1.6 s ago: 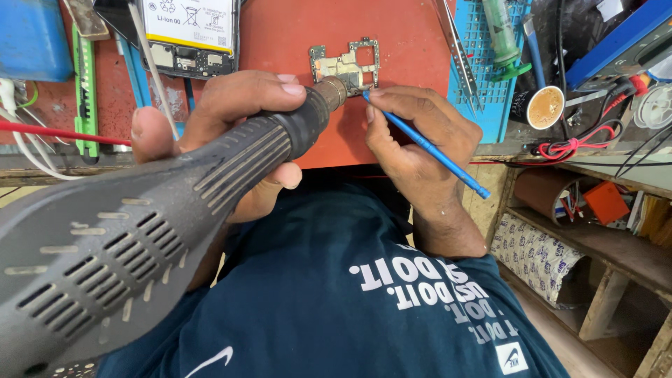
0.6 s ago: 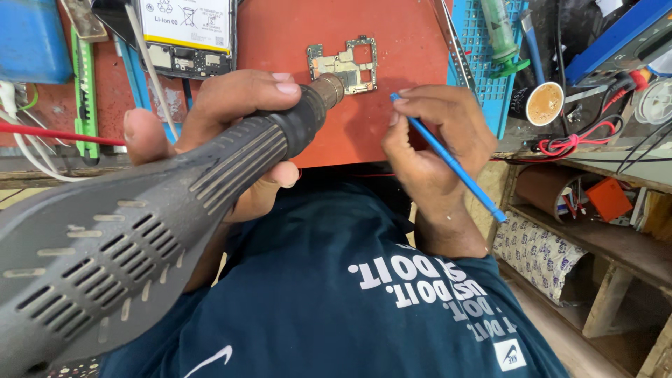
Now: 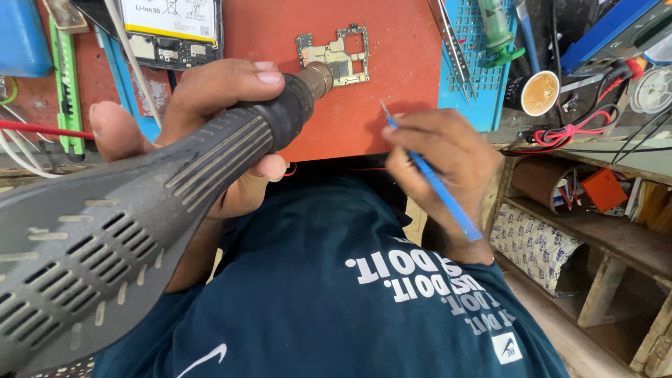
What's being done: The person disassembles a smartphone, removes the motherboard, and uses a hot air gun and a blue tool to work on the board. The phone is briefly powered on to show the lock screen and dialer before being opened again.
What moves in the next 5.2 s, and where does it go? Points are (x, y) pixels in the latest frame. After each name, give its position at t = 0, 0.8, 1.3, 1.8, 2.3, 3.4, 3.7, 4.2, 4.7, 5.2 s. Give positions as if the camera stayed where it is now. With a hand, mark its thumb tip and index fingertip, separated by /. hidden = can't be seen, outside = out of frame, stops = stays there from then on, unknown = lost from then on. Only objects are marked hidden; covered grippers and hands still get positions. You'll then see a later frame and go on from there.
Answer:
blue-handled blade tool: (432, 176) (430, 155) (419, 137) (423, 138) (422, 136) (425, 134) (426, 132) (420, 137) (415, 135) (413, 133)
left hand: (290, 168)/(263, 98) (291, 167)/(257, 77) (290, 165)/(259, 78) (289, 169)/(261, 84) (292, 171)/(268, 78) stops
right hand: (398, 136)/(397, 122) (382, 117)/(393, 103) (363, 96)/(371, 83) (362, 98)/(371, 90) (358, 96)/(370, 88) (359, 95)/(368, 91) (359, 94)/(367, 89) (355, 96)/(367, 91) (356, 96)/(363, 88) (354, 93)/(363, 83)

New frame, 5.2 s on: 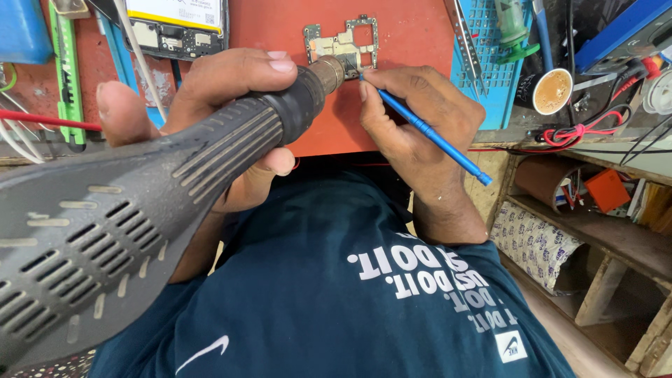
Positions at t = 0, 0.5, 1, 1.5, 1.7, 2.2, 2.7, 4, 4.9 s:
black hot air gun: (153, 193) (107, 162) (100, 168) (87, 201) (100, 193) (118, 192) (133, 203) (150, 207) (148, 205)
blue-handled blade tool: (424, 128) (386, 85) (373, 80) (372, 82) (397, 89) (446, 121) (443, 113) (433, 111) (438, 115)
phone motherboard: (342, 47) (342, 47) (329, 52) (327, 56) (331, 59) (325, 58) stops
left hand: (296, 164)/(275, 69) (224, 179)/(168, 68) (241, 170)/(206, 72) (250, 174)/(212, 77) (260, 169)/(227, 81) (275, 156)/(242, 72) (267, 171)/(248, 76) (285, 168)/(232, 79) (265, 168)/(248, 79)
right hand: (363, 85)/(374, 74) (317, 91)/(367, 37) (310, 107)/(353, 26) (321, 103)/(353, 39) (331, 112)/(380, 60) (422, 98)/(440, 49) (381, 83)/(389, 68) (369, 77)/(375, 63) (374, 83)/(378, 74)

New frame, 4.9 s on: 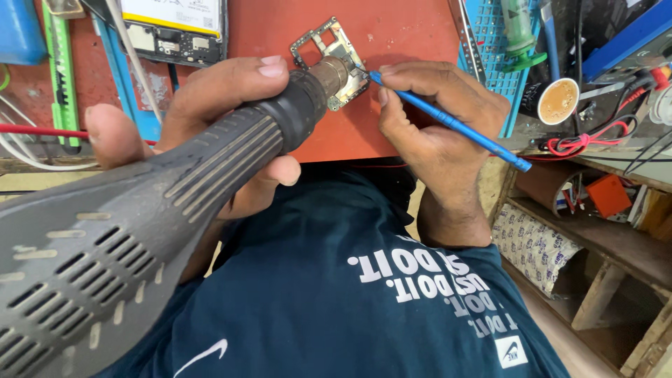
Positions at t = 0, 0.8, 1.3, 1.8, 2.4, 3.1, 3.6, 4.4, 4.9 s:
black hot air gun: (149, 208) (152, 208) (149, 209) (152, 206) (110, 222) (108, 203) (124, 204) (144, 204) (150, 205)
blue-handled blade tool: (448, 120) (453, 118) (453, 116) (448, 113) (450, 144) (425, 81) (402, 89) (448, 123) (444, 130)
phone motherboard: (334, 58) (334, 58) (334, 58) (334, 58) (334, 58) (364, 75) (356, 69) stops
left hand: (271, 171)/(256, 78) (271, 173)/(248, 72) (278, 174)/(252, 81) (283, 168)/(267, 75) (283, 171)/(236, 74) (278, 168)/(235, 74) (293, 176)/(255, 71) (127, 127)/(267, 89) (176, 151)/(271, 87)
right hand: (383, 84)/(388, 76) (384, 82)/(389, 74) (385, 82)/(389, 80) (382, 77)/(388, 65) (404, 107)/(401, 94) (386, 89)/(415, 34) (338, 104)/(397, 52) (397, 92)/(401, 82) (391, 97)/(394, 90)

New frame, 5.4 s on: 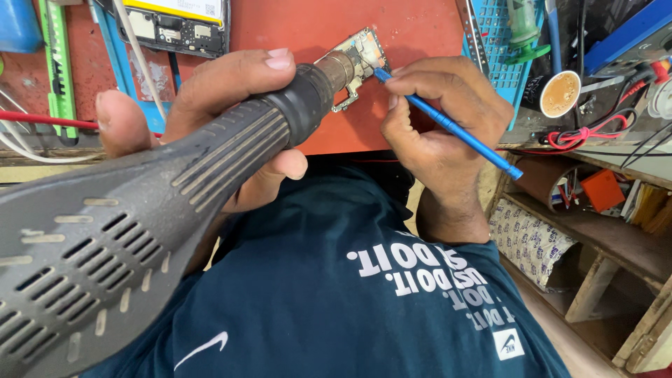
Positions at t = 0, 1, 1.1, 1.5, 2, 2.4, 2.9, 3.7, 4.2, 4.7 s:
black hot air gun: (155, 197) (159, 201) (161, 200) (156, 198) (154, 200) (91, 194) (106, 193) (105, 211) (126, 207) (141, 207)
blue-handled blade tool: (447, 123) (450, 116) (449, 116) (451, 122) (477, 119) (396, 83) (407, 78) (442, 159) (473, 176) (453, 129)
left hand: (227, 159)/(268, 75) (293, 170)/(273, 73) (251, 170)/(270, 82) (270, 167)/(266, 73) (285, 163)/(258, 71) (273, 160)/(227, 63) (291, 161)/(245, 65) (285, 169)/(240, 74) (293, 167)/(250, 67) (113, 129)/(259, 95)
right hand: (392, 91)/(398, 83) (393, 88)/(397, 77) (395, 85)/(396, 77) (395, 93)/(398, 80) (407, 87)/(412, 81) (328, 97)/(373, 32) (337, 99)/(384, 23) (429, 135)/(430, 114) (431, 131)/(436, 116) (393, 83)/(403, 78)

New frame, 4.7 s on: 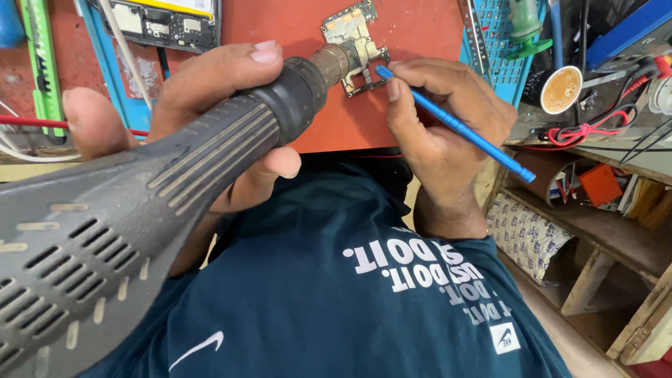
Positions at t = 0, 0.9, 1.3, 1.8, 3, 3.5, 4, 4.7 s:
black hot air gun: (134, 200) (128, 188) (129, 188) (130, 189) (130, 188) (130, 188) (128, 187) (133, 191)
blue-handled blade tool: (454, 123) (448, 125) (447, 124) (450, 117) (442, 121) stops
left hand: (104, 119)/(256, 86) (285, 159)/(252, 51) (263, 157)/(261, 53) (268, 156)/(260, 53) (282, 159)/(248, 47) (301, 153)/(254, 46) (300, 152)/(253, 42) (290, 155)/(256, 45)
right hand: (393, 75)/(404, 69) (385, 73)/(399, 71) (386, 71)/(400, 72) (385, 70)/(398, 68) (382, 71)/(394, 63) stops

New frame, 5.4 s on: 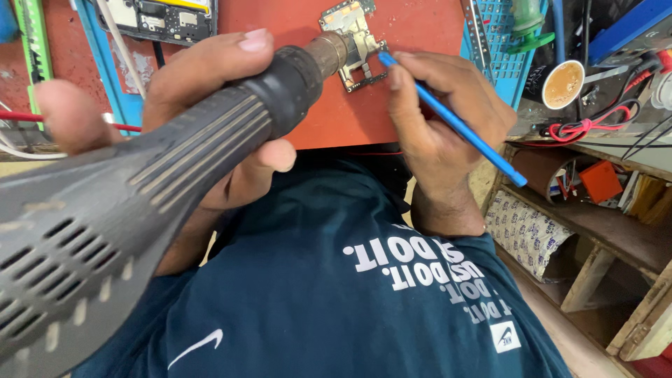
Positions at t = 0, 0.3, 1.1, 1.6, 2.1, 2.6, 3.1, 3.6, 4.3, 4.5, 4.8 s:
black hot air gun: (116, 195) (86, 203) (122, 193) (124, 192) (125, 196) (126, 194) (126, 195) (125, 194) (129, 191) (129, 189) (122, 192)
blue-handled blade tool: (450, 119) (445, 119) (469, 112) (448, 124) (442, 122) (441, 124) (444, 133) (441, 125) (441, 124) (440, 124) (442, 131)
left hand: (286, 158)/(239, 48) (283, 164)/(218, 57) (294, 157)/(250, 50) (295, 155)/(252, 46) (292, 159)/(253, 56) (302, 151)/(254, 50) (292, 157)/(250, 53) (297, 156)/(255, 51) (300, 162)/(259, 58) (302, 160)/(261, 53) (305, 145)/(257, 41)
right hand: (396, 64)/(406, 58) (397, 81)/(418, 57) (446, 81)/(467, 50) (393, 81)/(404, 70) (385, 74)/(400, 63) (385, 77)/(400, 69) (389, 84)/(401, 79) (386, 75)/(401, 67) (386, 75)/(401, 67) (390, 76)/(403, 67) (389, 81)/(403, 76)

